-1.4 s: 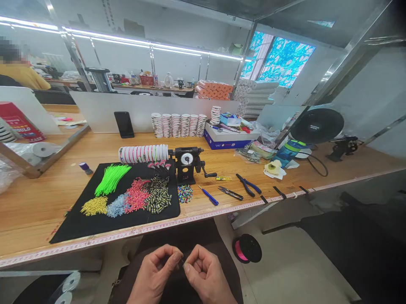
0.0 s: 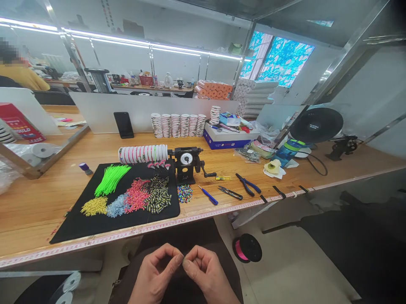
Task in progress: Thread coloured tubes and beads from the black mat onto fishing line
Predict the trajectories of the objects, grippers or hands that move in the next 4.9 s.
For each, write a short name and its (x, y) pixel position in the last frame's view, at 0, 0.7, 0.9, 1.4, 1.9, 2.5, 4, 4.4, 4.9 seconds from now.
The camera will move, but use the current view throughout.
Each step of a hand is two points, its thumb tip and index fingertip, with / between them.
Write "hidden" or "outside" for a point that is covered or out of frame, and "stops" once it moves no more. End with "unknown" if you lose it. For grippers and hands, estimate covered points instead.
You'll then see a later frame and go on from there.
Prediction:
thin fishing line with beads: (184, 258) (181, 248) (182, 251) (184, 251) (181, 250) (168, 257) (181, 257) stops
small yellow bead: hidden hidden hidden hidden hidden hidden (83, 224) (176, 251) (182, 258)
left hand: (183, 254)/(182, 266) (183, 246)/(179, 262) (182, 247)/(179, 263) (174, 253)/(181, 250) (177, 249)/(177, 258) (159, 248)/(157, 259) (81, 225)/(79, 228) (176, 248)/(176, 254) (186, 253)/(178, 265)
right hand: (182, 260)/(188, 271) (186, 264)/(181, 260) (177, 268)/(174, 258) (186, 254)/(188, 263) (181, 250)/(184, 255) (179, 256)/(173, 264) (181, 257)/(182, 265) (188, 259)/(186, 264) (191, 258)/(187, 267)

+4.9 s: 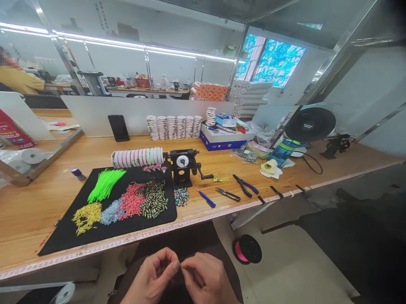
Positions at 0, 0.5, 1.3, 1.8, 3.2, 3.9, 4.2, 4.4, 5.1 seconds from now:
thin fishing line with beads: (180, 265) (183, 260) (185, 261) (183, 258) (185, 260) (185, 259) (184, 261) (184, 260) (187, 256)
small yellow bead: (178, 265) (181, 260) (180, 260) (179, 259) (183, 260) (183, 258) (183, 260) (183, 259) (186, 256)
left hand: (182, 260)/(175, 273) (182, 262)/(184, 254) (183, 266)/(187, 259) (181, 255)/(179, 266) (186, 263)/(185, 256) (187, 259)/(186, 257) (184, 256)/(182, 265) (186, 257)/(182, 269) (186, 259)/(186, 251)

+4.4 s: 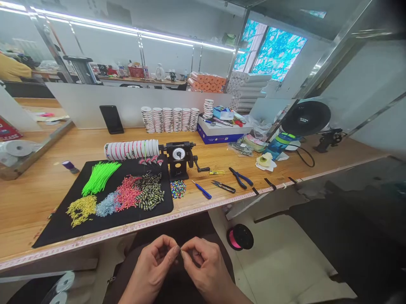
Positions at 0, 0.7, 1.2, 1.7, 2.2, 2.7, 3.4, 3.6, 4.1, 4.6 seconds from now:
thin fishing line with beads: (180, 248) (183, 244) (182, 245) (184, 244) (182, 245) (185, 245) (187, 245) (187, 243) (185, 244) (184, 246)
left hand: (182, 245)/(178, 256) (182, 247)/(182, 240) (184, 250)/(185, 243) (181, 250)/(187, 243) (179, 250)/(184, 233) (178, 252)/(187, 250) (182, 245)/(183, 236) (187, 245)/(189, 246) (186, 247)/(183, 259) (183, 241)/(176, 255)
right hand: (185, 253)/(182, 260) (188, 248)/(185, 255) (187, 247)/(184, 255) (190, 247)/(187, 255) (185, 246)/(182, 252) (185, 246)/(187, 252) (189, 239)/(189, 249) (188, 240)/(187, 250) (186, 239)/(188, 251) (190, 248)/(185, 254)

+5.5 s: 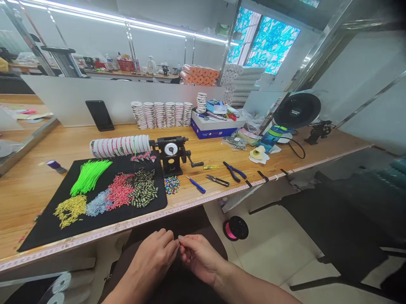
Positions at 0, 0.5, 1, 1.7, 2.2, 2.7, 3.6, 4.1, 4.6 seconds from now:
left hand: (174, 244)/(175, 258) (179, 238)/(175, 253) (182, 242)/(178, 256) (182, 239)/(177, 250) (179, 240)/(177, 249) (176, 244)/(178, 252) (177, 246)/(181, 249) (175, 252)/(183, 246) (177, 244)/(184, 240)
right hand: (178, 235)/(182, 248) (180, 243)/(181, 250) (181, 245)/(183, 253) (181, 244)/(183, 249) (186, 244)/(181, 246) (188, 243)/(181, 249) (187, 244)/(180, 248) (179, 246)/(178, 245) (184, 245)/(176, 247)

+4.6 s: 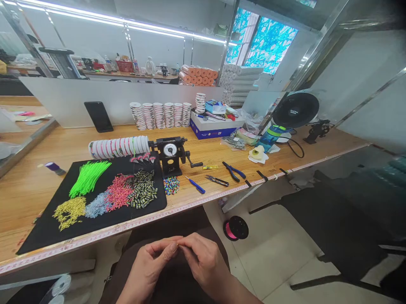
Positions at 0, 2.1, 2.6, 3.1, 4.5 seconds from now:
black thread snips: (218, 182) (214, 178) (207, 202) (191, 255) (218, 180)
right hand: (183, 246)/(175, 248) (218, 181)/(213, 180) (199, 231)/(192, 252) (192, 242)/(189, 267) (176, 244)/(183, 260)

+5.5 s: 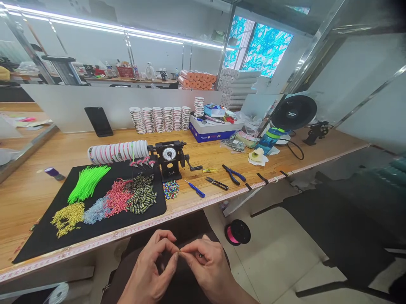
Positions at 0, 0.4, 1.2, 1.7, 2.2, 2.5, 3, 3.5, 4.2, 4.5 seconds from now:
thin fishing line with beads: (180, 252) (181, 254) (179, 249) (188, 258) (184, 258) (185, 253) (183, 248) (182, 246) (182, 247) (184, 250)
left hand: (178, 253)/(177, 261) (177, 253)/(177, 263) (173, 249)/(174, 255) (188, 263)/(189, 262) (181, 260)/(180, 268) (179, 257)/(183, 262) (180, 251)/(180, 255) (175, 246)/(177, 254) (177, 249)/(179, 256) (180, 256)/(184, 260)
right hand: (179, 252)/(180, 259) (183, 255)/(185, 260) (189, 256)/(185, 256) (186, 253)/(192, 266) (184, 251)/(187, 267) (184, 249)/(184, 263) (183, 246)/(186, 261) (189, 242)/(188, 258) (185, 243)/(186, 260) (182, 250)/(187, 265)

